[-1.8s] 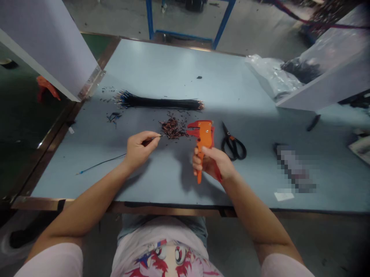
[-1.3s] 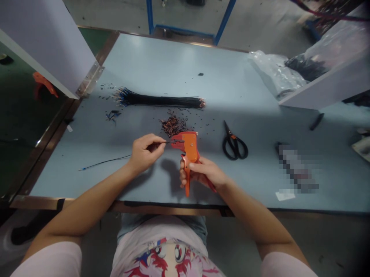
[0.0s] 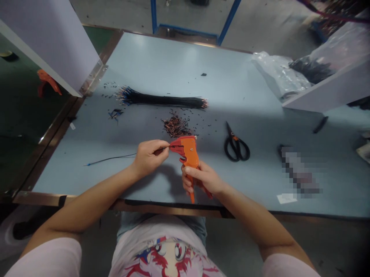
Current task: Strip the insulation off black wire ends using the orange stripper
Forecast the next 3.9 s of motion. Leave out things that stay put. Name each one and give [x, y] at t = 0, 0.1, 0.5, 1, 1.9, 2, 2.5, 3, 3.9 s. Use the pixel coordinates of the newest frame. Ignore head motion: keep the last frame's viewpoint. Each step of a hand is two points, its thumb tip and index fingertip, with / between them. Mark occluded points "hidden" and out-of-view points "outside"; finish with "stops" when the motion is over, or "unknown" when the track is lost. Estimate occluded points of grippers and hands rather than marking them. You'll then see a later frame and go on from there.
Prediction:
orange and red wire stripper: [192, 158] [193, 158] [193, 159] [193, 155] [193, 155] [193, 155] [192, 157] [193, 156] [194, 150]
left hand: [167, 148]/[170, 149] [167, 148]/[170, 149] [167, 149]/[170, 150] [167, 146]/[170, 147] [166, 144]/[167, 145] [167, 145]/[169, 146] [168, 147]/[169, 149] [168, 148]/[170, 150] [165, 142]/[166, 140]
right hand: [183, 169]/[189, 178] [184, 169]/[189, 178] [184, 170]/[189, 178] [188, 162]/[193, 174] [190, 170]/[183, 170] [190, 171]/[182, 171] [186, 169]/[182, 173] [185, 165]/[191, 178] [190, 159]/[186, 158]

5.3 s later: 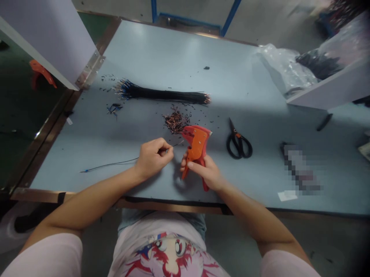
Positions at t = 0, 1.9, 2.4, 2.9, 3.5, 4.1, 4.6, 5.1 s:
orange and red wire stripper: [197, 149] [183, 173] [183, 173] [184, 171] [184, 164] [212, 137] [203, 140] [202, 141]
single black wire: [130, 160] [142, 169] [142, 169] [143, 168] [144, 169] [129, 155] [129, 152] [126, 148]
left hand: [170, 149]/[168, 153] [183, 168]/[175, 166] [182, 170]/[175, 165] [184, 168]/[180, 163] [189, 165]/[180, 159] [165, 139]/[165, 139] [169, 145]/[169, 146] [167, 140]/[167, 140]
right hand: [187, 163]/[186, 158] [192, 164]/[189, 162] [193, 165]/[190, 164] [193, 164]/[192, 168] [193, 165]/[192, 165] [204, 148]/[202, 149] [198, 147]/[195, 145] [199, 149]/[194, 143]

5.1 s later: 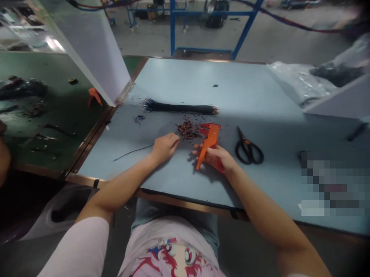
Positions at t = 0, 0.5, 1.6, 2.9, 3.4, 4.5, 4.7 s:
orange and red wire stripper: [209, 142] [222, 137] [212, 149] [206, 149] [205, 149] [194, 165] [196, 159]
single black wire: [147, 147] [159, 147] [165, 150] [153, 139] [154, 137] [135, 155] [139, 152]
left hand: [179, 142]/[180, 143] [192, 142]/[193, 142] [201, 153]/[196, 149] [184, 131]/[185, 131] [185, 134]/[186, 134] [163, 123]/[165, 124] [165, 123]/[166, 124]
right hand: [207, 149]/[202, 145] [218, 139]/[214, 137] [201, 155]/[202, 150] [200, 158]/[197, 154] [198, 158]/[196, 153] [194, 164]/[188, 163] [194, 162]/[190, 159]

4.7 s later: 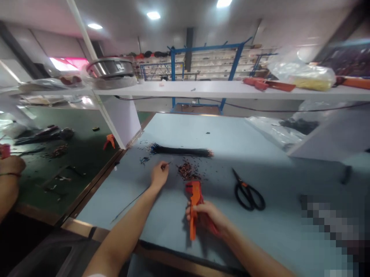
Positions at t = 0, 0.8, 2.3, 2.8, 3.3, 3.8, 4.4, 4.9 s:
orange and red wire stripper: [196, 202] [201, 193] stops
single black wire: [141, 194] [135, 207] [156, 201] [156, 201] [157, 201] stops
left hand: [167, 165]/[168, 165] [187, 174]/[187, 175] [187, 181]/[188, 180] stops
right hand: [194, 205]/[191, 203] [197, 209]/[193, 199] stops

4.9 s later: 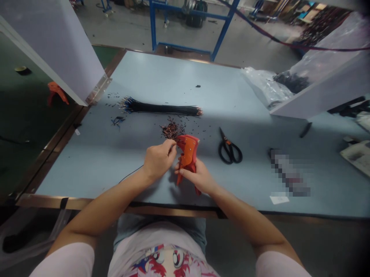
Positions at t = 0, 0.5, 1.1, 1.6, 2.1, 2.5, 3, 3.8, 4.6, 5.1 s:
orange and red wire stripper: [188, 157] [189, 157] [189, 157] [202, 149] [201, 146] [201, 150] [199, 133] [207, 124] [194, 148] [193, 147]
single black wire: [139, 168] [139, 167] [138, 166] [130, 157] [116, 174] [120, 160] [119, 157] [119, 150] [137, 158] [134, 155]
left hand: [173, 147]/[174, 145] [172, 146]/[174, 144] [173, 145]/[175, 143] [162, 134]/[162, 131] [168, 141]/[170, 143] [156, 146]/[157, 147] [153, 134]/[154, 134] [154, 134]/[153, 137] [173, 152]/[171, 157] [170, 150]/[168, 156]
right hand: [179, 170]/[180, 161] [179, 170]/[181, 161] [179, 171]/[180, 161] [197, 151]/[197, 148] [198, 150]/[199, 148] [195, 153]/[194, 150] [195, 135]/[196, 133] [200, 128]/[201, 127] [188, 156]/[186, 147] [183, 156]/[185, 147]

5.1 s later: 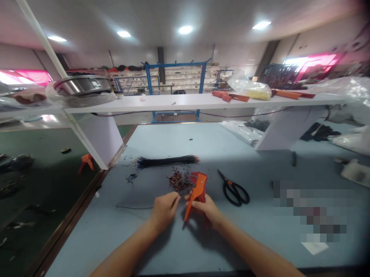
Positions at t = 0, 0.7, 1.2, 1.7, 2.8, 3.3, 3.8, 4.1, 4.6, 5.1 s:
orange and red wire stripper: [198, 192] [198, 195] [202, 194] [193, 201] [195, 204] [195, 204] [195, 205] [195, 205] [196, 204] [197, 197]
single black wire: [147, 209] [153, 210] [150, 208] [140, 194] [145, 196] stops
left hand: [178, 198]/[178, 206] [184, 210]/[186, 212] [177, 200]/[180, 201] [169, 188]/[169, 187] [174, 195]/[175, 194] [174, 196]/[175, 194] [175, 195]/[176, 196] [175, 196]/[177, 196] [175, 196]/[177, 196] [170, 190]/[172, 191]
right hand: [191, 203]/[191, 194] [189, 207]/[191, 200] [192, 203]/[194, 198] [191, 215]/[187, 208] [191, 222]/[189, 218] [190, 222]/[189, 219] [189, 223]/[192, 221] [189, 223]/[195, 225] [189, 222]/[197, 225] [195, 206]/[203, 209]

